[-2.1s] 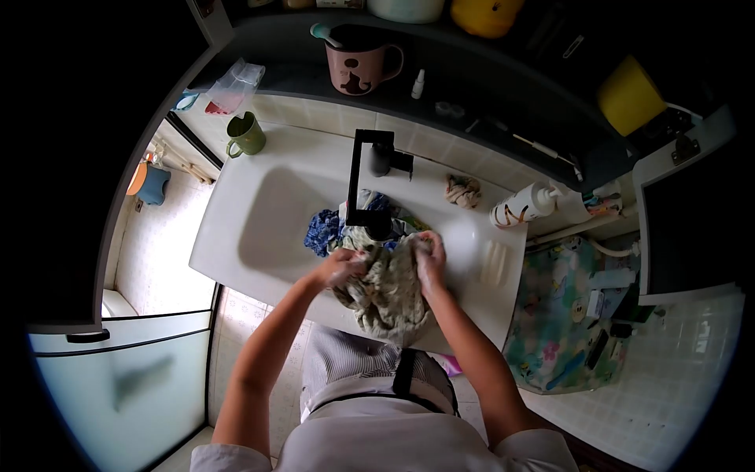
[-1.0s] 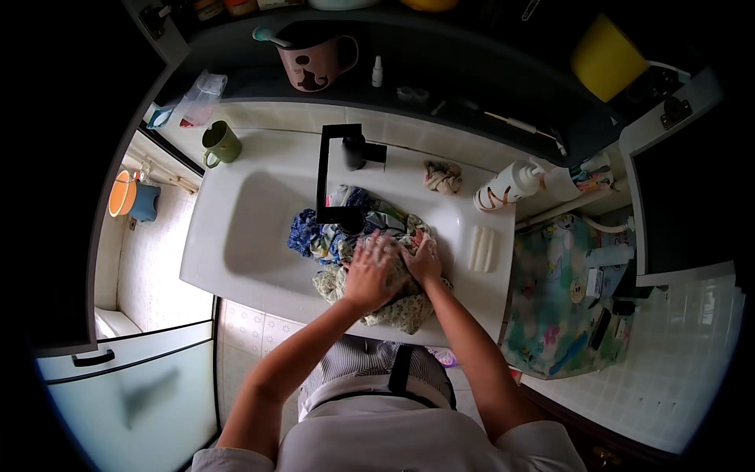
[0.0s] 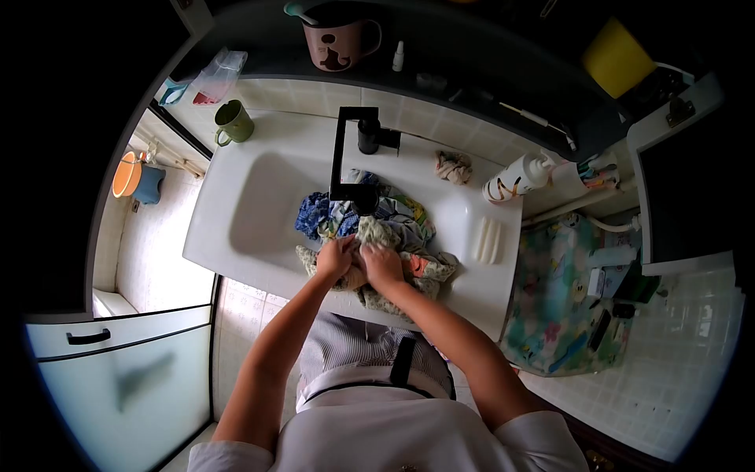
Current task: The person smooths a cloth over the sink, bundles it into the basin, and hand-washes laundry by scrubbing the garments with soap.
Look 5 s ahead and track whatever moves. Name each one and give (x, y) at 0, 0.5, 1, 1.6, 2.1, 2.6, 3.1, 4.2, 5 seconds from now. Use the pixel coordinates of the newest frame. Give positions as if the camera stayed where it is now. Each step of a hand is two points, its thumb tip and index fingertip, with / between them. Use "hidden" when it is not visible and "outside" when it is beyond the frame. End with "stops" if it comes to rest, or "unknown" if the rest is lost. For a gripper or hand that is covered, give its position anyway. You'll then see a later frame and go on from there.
left hand: (351, 250)/(353, 236) (386, 261)/(382, 238) (370, 274)/(362, 265) (368, 253)/(365, 255) (367, 232)/(346, 217) (352, 211)/(345, 213) (373, 289)/(368, 284) (353, 264)/(331, 226) (362, 240)/(371, 231)
right hand: (363, 254)/(366, 253) (379, 282)/(379, 272) (413, 254)/(427, 267) (373, 253)/(380, 256) (374, 222)/(396, 212) (379, 205)/(384, 205) (405, 243)/(415, 250) (402, 277)/(416, 235) (439, 251)/(438, 240)

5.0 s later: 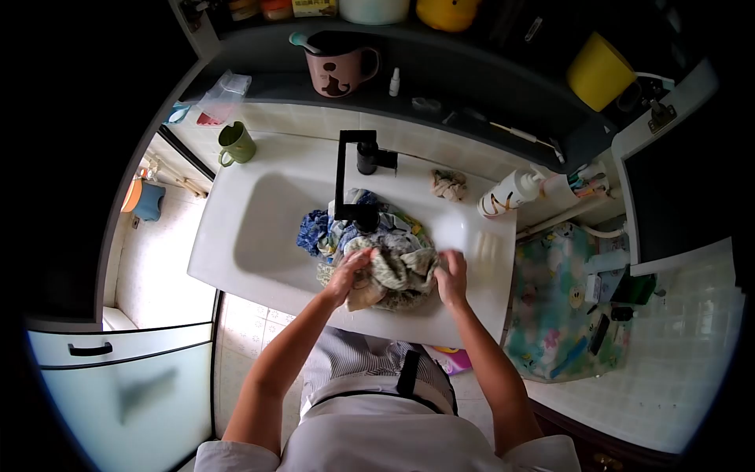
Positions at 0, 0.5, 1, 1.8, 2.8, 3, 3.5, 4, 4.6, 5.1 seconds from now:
beige floral garment: (389, 270) (401, 285) (401, 265) (410, 270) (404, 263) (401, 266) (403, 256) (400, 274) (393, 272) (402, 270)
left hand: (364, 257)/(371, 248) (401, 264)/(391, 262) (397, 237)/(393, 238) (388, 272)/(390, 244) (401, 230)/(392, 240) (401, 226)/(395, 234) (360, 271)/(352, 248) (401, 292)/(405, 278) (405, 241)/(406, 240) (412, 278)/(405, 252)
right hand: (437, 266)/(436, 255) (404, 286)/(416, 268) (400, 254)/(404, 236) (430, 280)/(439, 288) (411, 230)/(414, 231) (410, 223)/(415, 223) (422, 221)/(420, 213) (458, 262)/(458, 256) (417, 242)/(419, 242) (415, 277)/(429, 248)

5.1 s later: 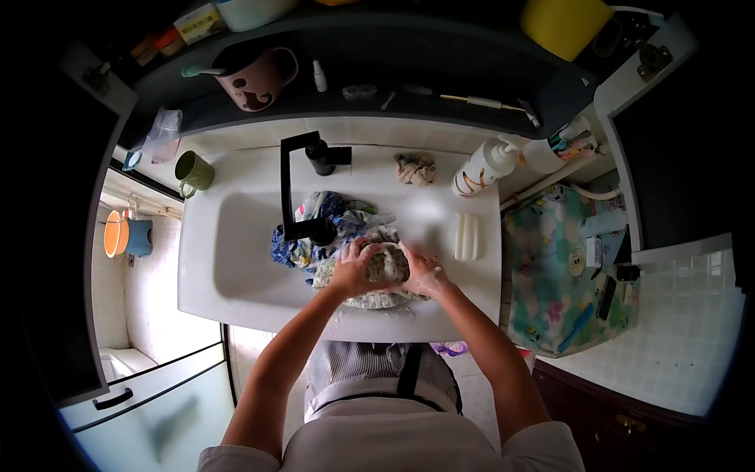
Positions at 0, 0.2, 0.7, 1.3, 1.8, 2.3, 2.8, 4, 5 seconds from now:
beige floral garment: (377, 271) (377, 275) (387, 266) (386, 254) (381, 260) (383, 262) (398, 258) (393, 271) (387, 282)
left hand: (388, 279)/(377, 252) (373, 280)/(370, 263) (372, 294)/(370, 281) (382, 247)/(377, 245) (388, 301)/(372, 268) (398, 272)/(389, 255) (382, 229)/(374, 212) (372, 224)/(367, 226) (392, 305)/(372, 308)
right hand: (393, 277)/(403, 243) (402, 262)/(397, 250) (387, 294)/(399, 283) (389, 250)/(388, 243) (400, 265)/(408, 256) (370, 316)/(362, 287) (410, 231)/(433, 226) (389, 230)/(394, 233) (381, 238)/(394, 231)

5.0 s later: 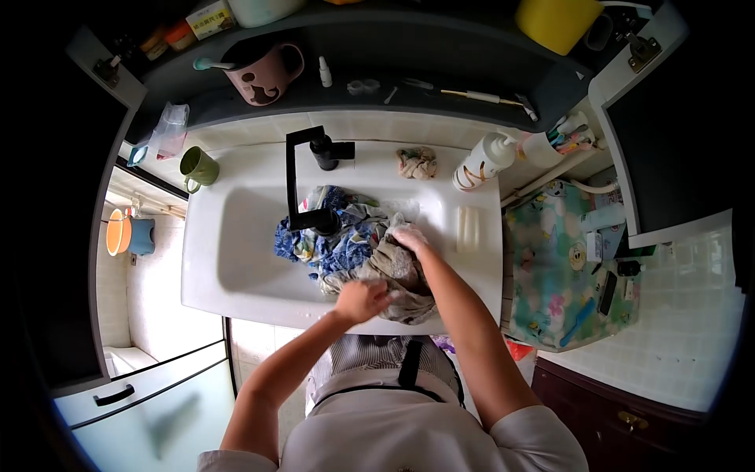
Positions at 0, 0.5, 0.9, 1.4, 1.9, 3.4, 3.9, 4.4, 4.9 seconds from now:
beige floral garment: (389, 275) (383, 271) (393, 270) (391, 257) (390, 261) (389, 258) (390, 268) stops
left hand: (395, 295)/(375, 299) (393, 306)/(380, 310) (389, 255)/(383, 249) (388, 234)/(383, 230) (382, 237)/(373, 220) (377, 232)/(369, 231) (386, 250)/(383, 229) (337, 276)/(339, 270) (355, 285)/(349, 265)
right hand: (384, 232)/(396, 226) (400, 284)/(397, 271) (399, 277)/(406, 256) (390, 251)/(394, 236) (388, 227)/(392, 214) (382, 232)/(387, 226) (394, 248)/(403, 232) (401, 278)/(396, 263) (395, 301)/(388, 290)

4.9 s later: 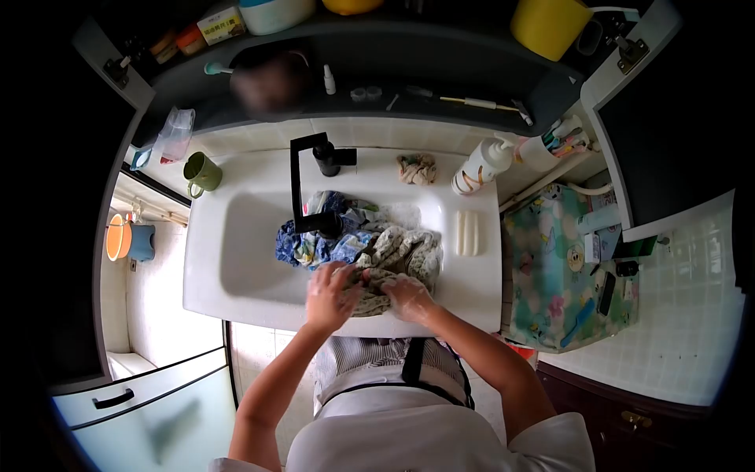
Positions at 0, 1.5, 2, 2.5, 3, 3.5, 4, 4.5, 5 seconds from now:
beige floral garment: (389, 267) (388, 275) (388, 269) (385, 258) (387, 267) (377, 281) (384, 278) (388, 256) (375, 265)
left hand: (358, 286)/(352, 267) (381, 291)/(367, 264) (376, 274)/(374, 260) (379, 245)/(372, 243) (384, 231)/(374, 221) (370, 297)/(366, 278) (387, 274)/(386, 261) (386, 214)/(378, 226) (325, 237)/(330, 246)
right hand: (396, 304)/(390, 293) (381, 249)/(394, 240) (391, 264)/(396, 266) (378, 255)/(386, 245) (394, 237)/(407, 223) (386, 289)/(399, 283) (381, 289)/(385, 272) (386, 231)/(389, 221) (402, 272)/(414, 250)

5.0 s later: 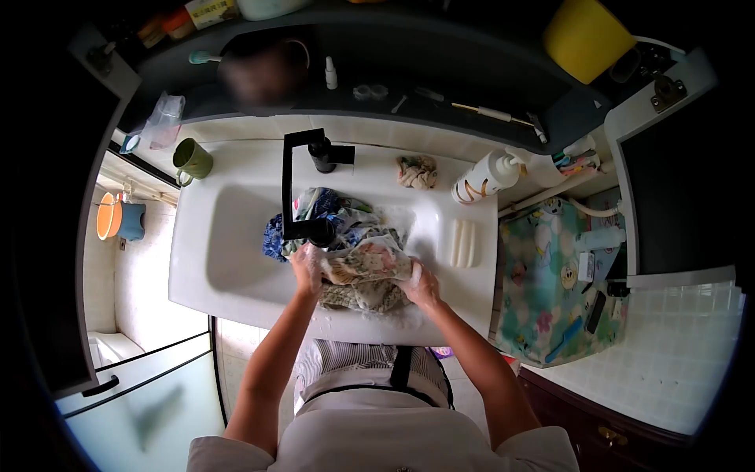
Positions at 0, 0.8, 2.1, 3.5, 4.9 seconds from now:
beige floral garment: (366, 271) (388, 273) (392, 247) (377, 277) (335, 272)
left hand: (315, 240)/(321, 248) (358, 257)/(359, 246) (354, 244)/(353, 236) (386, 281)/(378, 264) (232, 270)/(228, 254)
right hand: (393, 279)/(407, 257) (392, 313)/(391, 293) (409, 217)/(431, 214) (394, 267)/(399, 260) (433, 224)/(433, 223)

